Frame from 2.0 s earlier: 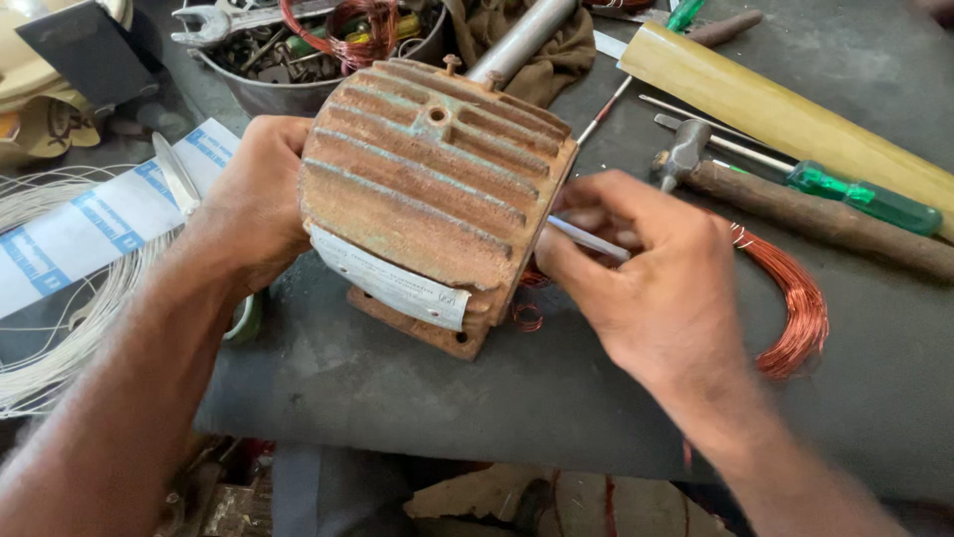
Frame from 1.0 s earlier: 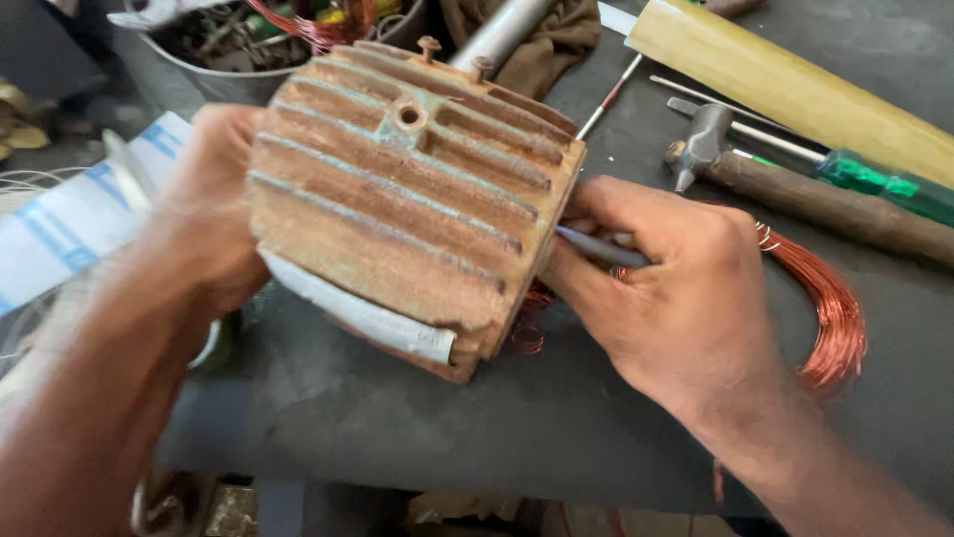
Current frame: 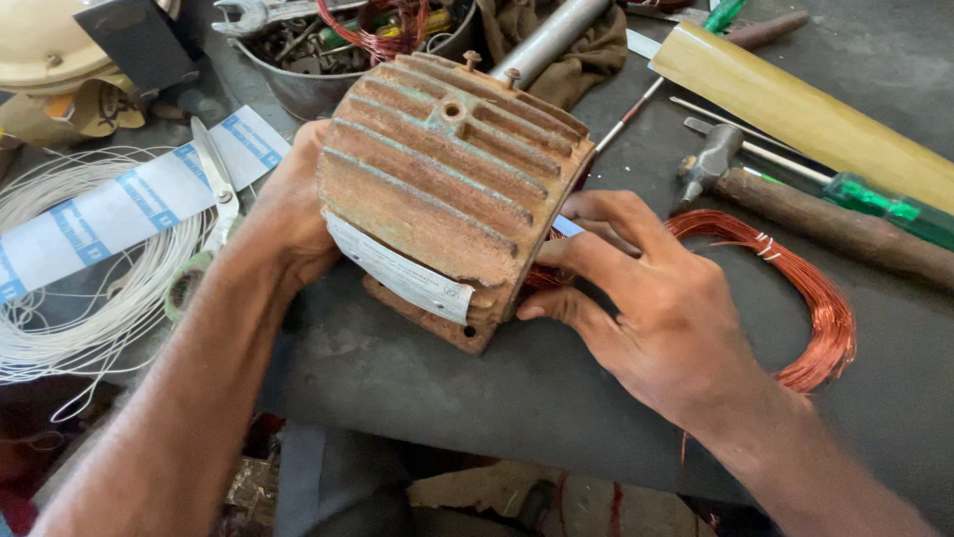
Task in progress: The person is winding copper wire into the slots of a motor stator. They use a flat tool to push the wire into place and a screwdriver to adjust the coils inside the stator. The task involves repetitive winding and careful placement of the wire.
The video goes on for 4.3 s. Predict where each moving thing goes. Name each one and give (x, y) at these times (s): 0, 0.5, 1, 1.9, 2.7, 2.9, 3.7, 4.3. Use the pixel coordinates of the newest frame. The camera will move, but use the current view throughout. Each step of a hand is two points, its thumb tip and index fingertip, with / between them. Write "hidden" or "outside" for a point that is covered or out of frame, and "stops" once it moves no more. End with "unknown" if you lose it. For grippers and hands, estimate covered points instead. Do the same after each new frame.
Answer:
rusty finned motor stator: (450, 197) (467, 207) (468, 204) (464, 204) (447, 204) (448, 207) (446, 202) (455, 212)
flat white plastic strip: (568, 227) (583, 235) (578, 222) (584, 224) (590, 241) (594, 247) (605, 250) (611, 253)
right hand: (523, 313)/(532, 257) (565, 316)/(580, 247) (576, 297)/(622, 232) (546, 315)/(545, 247) (528, 300)/(554, 268) (529, 300)/(554, 264) (547, 233)/(559, 221) (544, 226)/(558, 203)

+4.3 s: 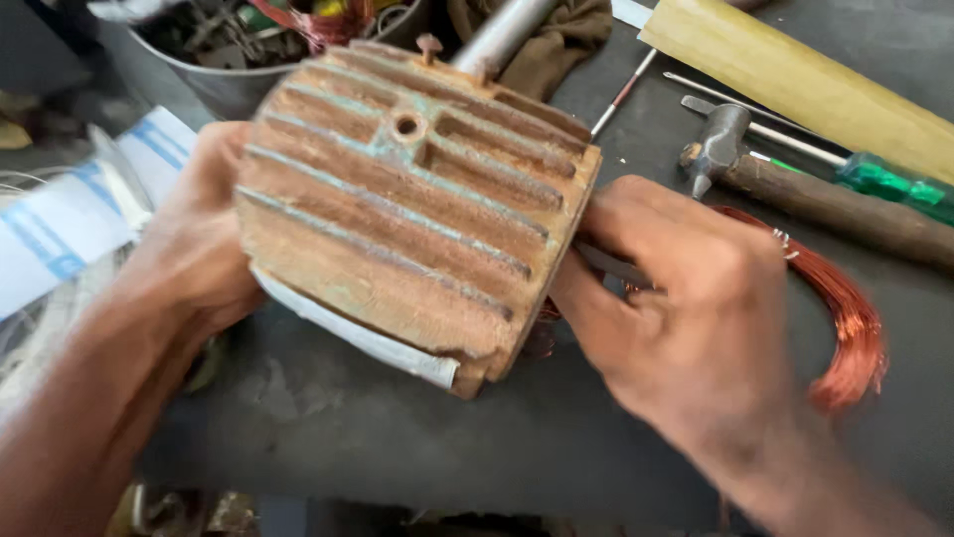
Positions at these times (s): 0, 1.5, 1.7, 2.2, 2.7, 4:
rusty finned motor stator: (417, 213) (408, 217) (409, 199) (413, 202) (398, 200) (399, 200)
flat white plastic strip: (611, 265) (585, 266) (603, 250) (621, 254) (584, 238) (560, 221)
left hand: (348, 177)/(356, 167) (353, 189)/(372, 173) (346, 167)/(360, 169) (360, 203)/(361, 191) (351, 188)/(356, 166) (349, 165)/(361, 168)
right hand: (526, 236)/(542, 206) (544, 293)/(569, 241) (545, 253)/(551, 223) (553, 237)/(559, 207) (533, 236)/(540, 204) (515, 257)/(585, 167)

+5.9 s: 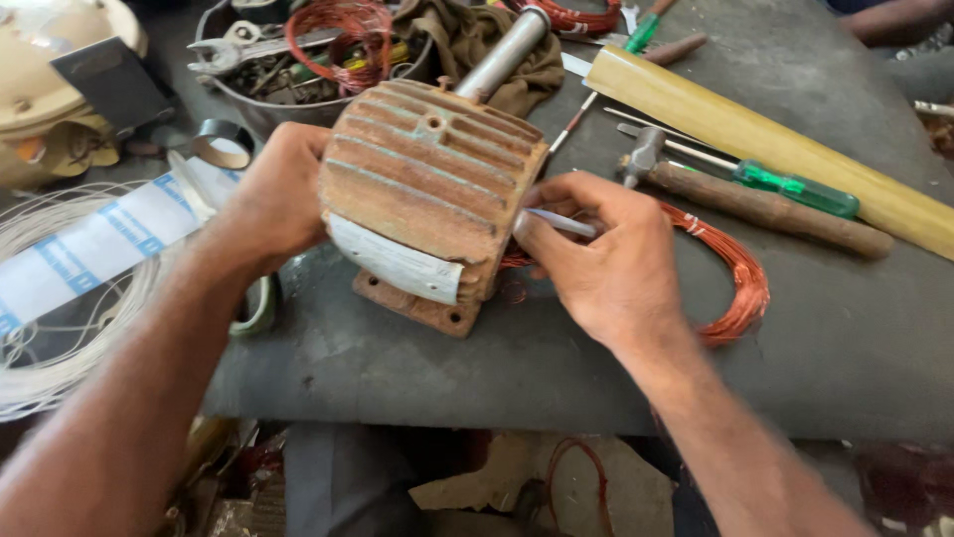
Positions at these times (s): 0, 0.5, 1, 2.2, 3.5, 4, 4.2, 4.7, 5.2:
rusty finned motor stator: (431, 201) (431, 198) (424, 196) (554, 187) (460, 202) (459, 208) (458, 205) (458, 183) (452, 218)
flat white plastic strip: (559, 222) (568, 226) (564, 214) (531, 217) (561, 273) (575, 293) (577, 289) (588, 257) (588, 257)
left hand: (396, 190)/(401, 178) (386, 206)/(385, 166) (380, 216)/(378, 187) (500, 215)/(480, 67) (423, 166)/(430, 173) (422, 185)/(428, 177) (421, 181)/(433, 171) (415, 134)/(438, 109) (382, 186)/(402, 174)
right hand: (516, 221)/(521, 209) (528, 227)/(530, 204) (522, 209)/(524, 186) (481, 306)/(518, 256) (538, 260)/(548, 246) (546, 260)/(555, 248) (543, 252)/(557, 251) (693, 187)/(700, 178) (781, 198)/(791, 187)

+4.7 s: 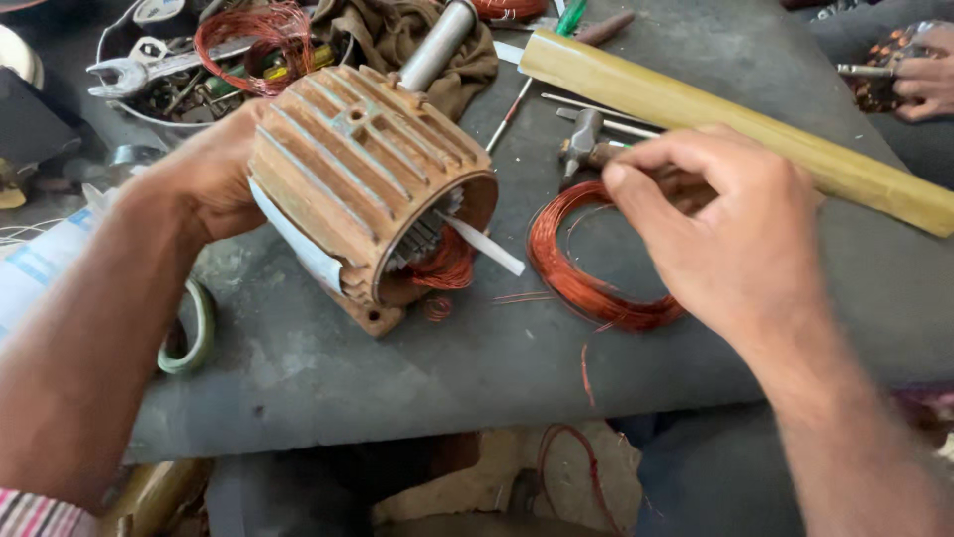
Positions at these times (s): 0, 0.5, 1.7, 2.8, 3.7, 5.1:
rusty finned motor stator: (373, 191) (374, 228) (405, 231) (405, 231) (405, 231) (457, 183)
small thin green screwdriver: (645, 161) (645, 161) (645, 161) (645, 161) hidden outside
left hand: (338, 144)/(363, 116) (312, 200)/(336, 186) (210, 113)/(202, 93) (262, 108)/(248, 110) (289, 68)/(247, 52) (786, 292)/(505, 209)
right hand: (616, 174)/(625, 164) (719, 176)/(727, 164) (742, 191)/(749, 191) (815, 188)/(790, 168) (652, 164)/(647, 150) outside

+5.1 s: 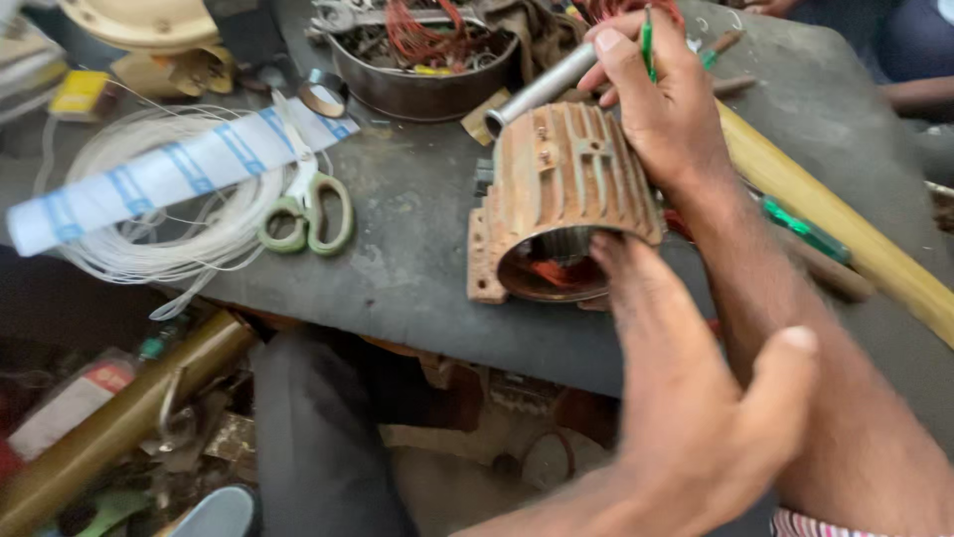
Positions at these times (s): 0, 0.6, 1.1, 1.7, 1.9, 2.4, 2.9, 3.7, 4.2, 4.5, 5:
small thin green screwdriver: (647, 45) (700, 384) (704, 383) (693, 388) (704, 394) (702, 390) (658, 319) (643, 313) (641, 324) hidden hidden
left hand: (792, 346)/(620, 236) (575, 270)/(485, 223) (564, 276)/(503, 216) (590, 267)/(509, 198) (582, 269)/(512, 196) (576, 274)/(506, 200) (562, 275)/(508, 213) (548, 272)/(502, 207) stops
right hand: (611, 45)/(598, 42) (705, 390)/(690, 358) (706, 395)/(687, 372) (691, 399)/(675, 375) (696, 403)/(676, 377) (651, 386)/(651, 343) (605, 288)/(616, 267) (591, 270)/(584, 263) (585, 285)/(579, 273) (589, 274)/(592, 255) (591, 271)/(584, 260)

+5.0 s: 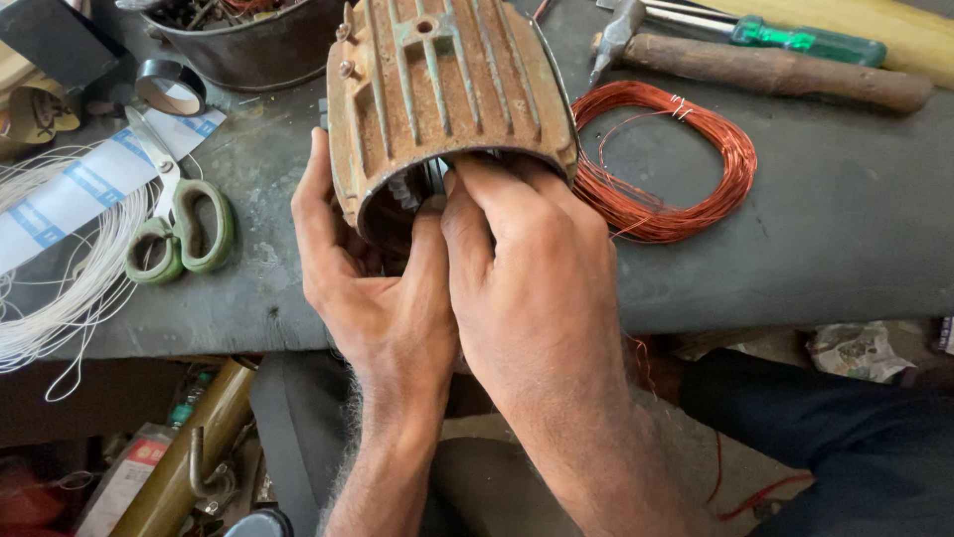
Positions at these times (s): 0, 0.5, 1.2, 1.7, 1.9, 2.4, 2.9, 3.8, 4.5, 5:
small thin green screwdriver: hidden hidden (502, 230) (577, 321) (597, 320) (482, 222) (487, 217) (493, 207) (483, 212) (484, 218)
left hand: (425, 209)/(326, 140) (422, 209)/(319, 136) (441, 192)/(303, 138) (435, 119)/(339, 75) (420, 159)/(341, 89) (435, 198)/(351, 101) (432, 197)/(330, 103) (429, 197)/(328, 107) (428, 198)/(320, 111) (429, 199)/(315, 112)
right hand: (455, 182)/(455, 172) (438, 210)/(444, 216) (495, 238)/(496, 196) (564, 325)/(562, 272) (589, 325)/(592, 270) (454, 206)/(465, 177) (454, 191)/(452, 168) (468, 179)/(451, 176) (460, 188)/(462, 177) (457, 189)/(457, 174)

